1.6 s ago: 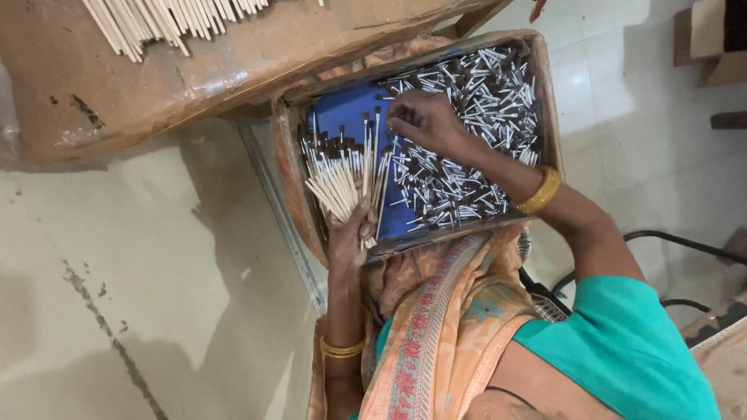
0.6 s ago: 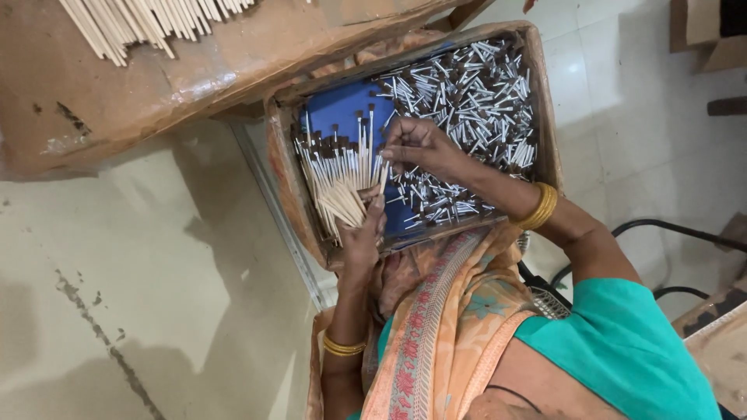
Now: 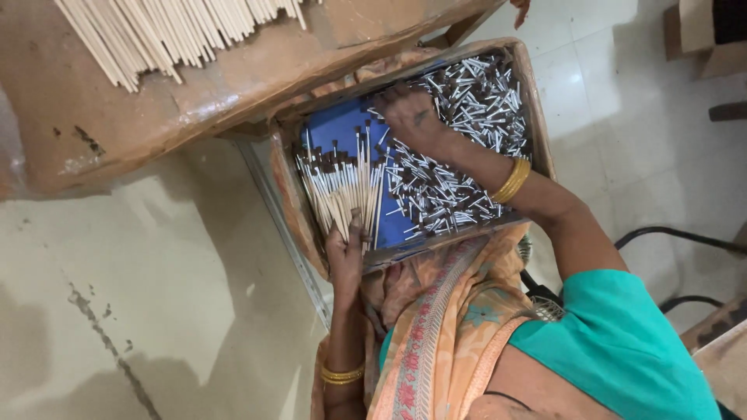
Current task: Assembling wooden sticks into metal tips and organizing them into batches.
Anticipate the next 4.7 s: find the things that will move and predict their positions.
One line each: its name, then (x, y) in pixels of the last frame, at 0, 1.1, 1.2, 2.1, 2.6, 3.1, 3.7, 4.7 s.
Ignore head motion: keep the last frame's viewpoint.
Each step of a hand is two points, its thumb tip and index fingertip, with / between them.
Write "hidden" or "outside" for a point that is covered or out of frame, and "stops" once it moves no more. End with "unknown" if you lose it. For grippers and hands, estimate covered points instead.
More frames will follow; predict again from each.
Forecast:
bundle of wooden sticks: (341, 216) (378, 212) (370, 213) (344, 212) (350, 216) (354, 203) stops
left hand: (357, 222)/(357, 210) (377, 216)/(376, 196) (365, 220)/(363, 203) (373, 213)/(376, 199) (358, 223)/(360, 217) (360, 214)/(365, 204) (362, 209)/(371, 204) (371, 211)/(374, 196)
right hand: (397, 110)/(380, 95) (392, 154)/(390, 161) (386, 152)/(385, 153) (386, 163)/(387, 164) (396, 157)/(390, 152) (395, 155)/(382, 146) (398, 143)/(377, 151) (389, 153)/(390, 149)

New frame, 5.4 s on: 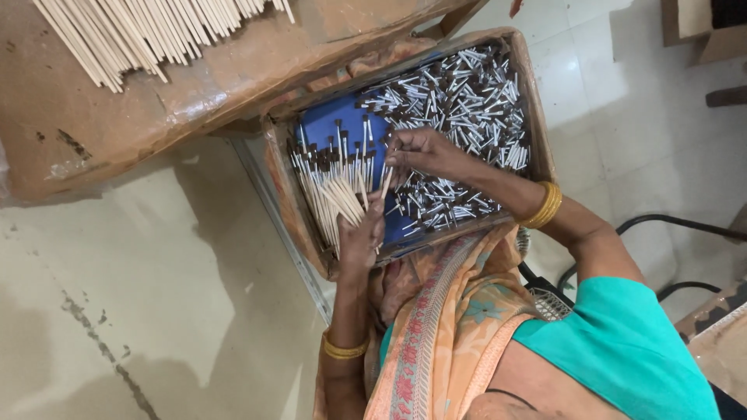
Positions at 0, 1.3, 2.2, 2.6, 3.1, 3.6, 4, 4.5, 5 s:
bundle of wooden sticks: (348, 204) (353, 201) (341, 213) (364, 197) (373, 193) (373, 192) (345, 210) (346, 204) (356, 208)
left hand: (383, 204)/(383, 195) (379, 206)/(382, 192) (356, 220)/(357, 216) (386, 205)/(384, 190) (397, 201)/(399, 189) (393, 199)/(394, 194) (360, 219)/(364, 213) (365, 206)/(368, 194) (382, 213)/(386, 200)
right hand: (392, 157)/(389, 163) (396, 147)/(398, 148) (388, 133)/(373, 123) (429, 128)/(418, 115) (431, 139)/(424, 143) (415, 156)/(414, 159) (381, 137)/(368, 127) (375, 148)/(375, 140) (388, 165)/(388, 167)

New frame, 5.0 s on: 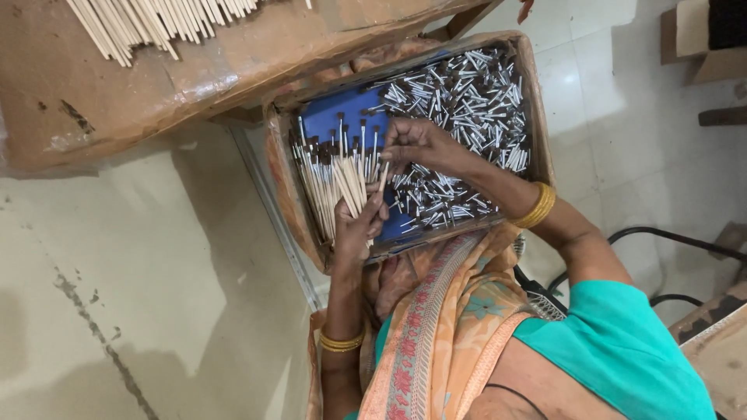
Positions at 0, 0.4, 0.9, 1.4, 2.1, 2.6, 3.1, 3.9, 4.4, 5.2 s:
bundle of wooden sticks: (351, 191) (336, 194) (341, 185) (366, 189) (340, 193) (379, 205) (342, 199) (357, 193) (360, 188) (341, 192)
left hand: (378, 199)/(383, 186) (342, 207)/(336, 188) (363, 188)/(364, 170) (376, 188)/(380, 183) (367, 196)/(366, 174) (381, 207)/(387, 199) (351, 202)/(354, 189) (374, 190)/(376, 181) (365, 198)/(365, 175) (359, 195)/(359, 178)
right hand: (389, 149)/(388, 151) (384, 118)/(377, 101) (382, 122)/(378, 111) (387, 140)/(389, 142) (382, 129)/(380, 130) (399, 155)/(401, 160) (406, 112)/(392, 104) (383, 143)/(383, 146) (409, 131)/(398, 119) (384, 121)/(384, 120)

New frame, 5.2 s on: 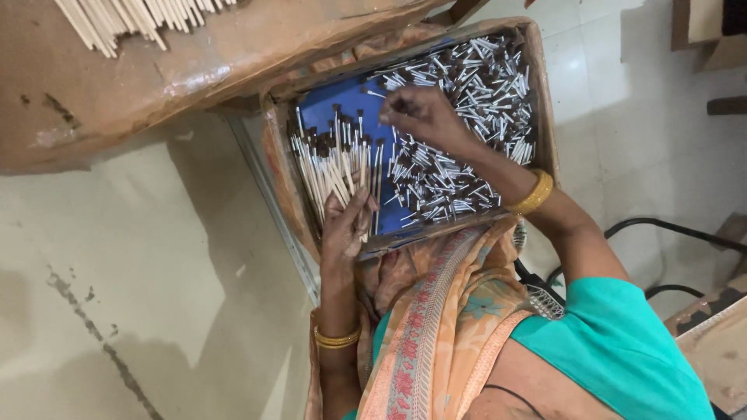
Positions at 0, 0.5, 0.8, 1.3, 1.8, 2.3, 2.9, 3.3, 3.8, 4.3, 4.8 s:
bundle of wooden sticks: (342, 187) (362, 187) (338, 196) (351, 186) (355, 188) (337, 189) (346, 192) (341, 196) (363, 177) (365, 182) (365, 163)
left hand: (361, 190)/(361, 173) (379, 185)/(383, 178) (350, 204)/(352, 190) (368, 191)/(374, 178) (357, 198)/(358, 179) (357, 192)/(353, 172) (376, 187)/(378, 176) (347, 208)/(345, 192) (367, 189)/(367, 170) (379, 192)/(384, 179) (365, 186)/(370, 171)
right hand: (386, 114)/(386, 113) (393, 145)/(392, 150) (372, 111)/(373, 93) (390, 128)/(388, 130) (383, 129)/(384, 130) (412, 86)/(400, 86) (387, 134)/(386, 137) (397, 99)/(390, 88) (395, 103)/(399, 104) (392, 141)/(396, 140) (379, 101)/(382, 95)

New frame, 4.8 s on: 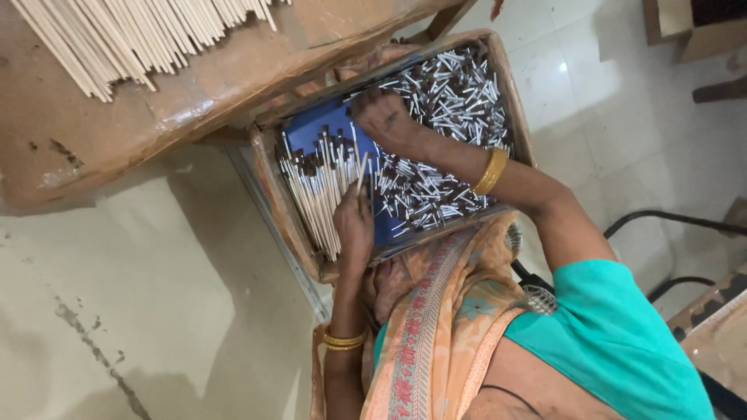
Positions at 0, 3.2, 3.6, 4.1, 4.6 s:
left hand: (363, 196)/(366, 182) (287, 181)/(258, 163) (290, 174)/(259, 148) outside outside
right hand: (369, 116)/(371, 109) outside outside outside outside

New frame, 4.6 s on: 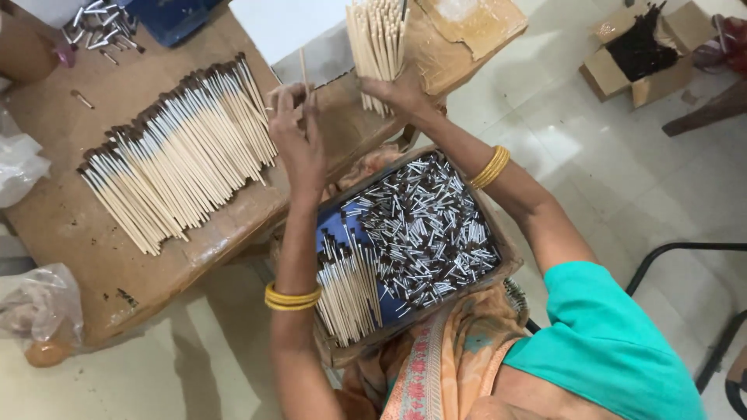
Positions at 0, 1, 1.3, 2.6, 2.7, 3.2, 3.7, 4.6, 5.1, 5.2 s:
thick bundle of wooden sticks: (378, 54) (382, 301) (417, 344) (372, 314) (372, 311) (372, 317) (378, 313) (374, 314) (380, 319) (382, 315)
small bunch of wooden sticks: hidden hidden hidden hidden hidden hidden (401, 284) (429, 322) (399, 287) (410, 287)
left hand: (310, 94)/(313, 90) (394, 301)/(395, 285) (431, 338)/(420, 319) (385, 316)/(377, 300) (382, 316)/(380, 307) (385, 319)/(382, 305) (397, 316)/(386, 297) (389, 315)/(378, 300) (395, 318)/(383, 302) (390, 313)/(363, 318)
right hand: (360, 83)/(364, 66) (398, 326)/(396, 327) (396, 286)/(380, 289) (405, 318)/(382, 318) (418, 341)/(380, 327) (397, 321)/(390, 322) (390, 303)/(392, 296) (412, 324)/(396, 327) (396, 296)/(399, 302) (403, 279)/(400, 294)

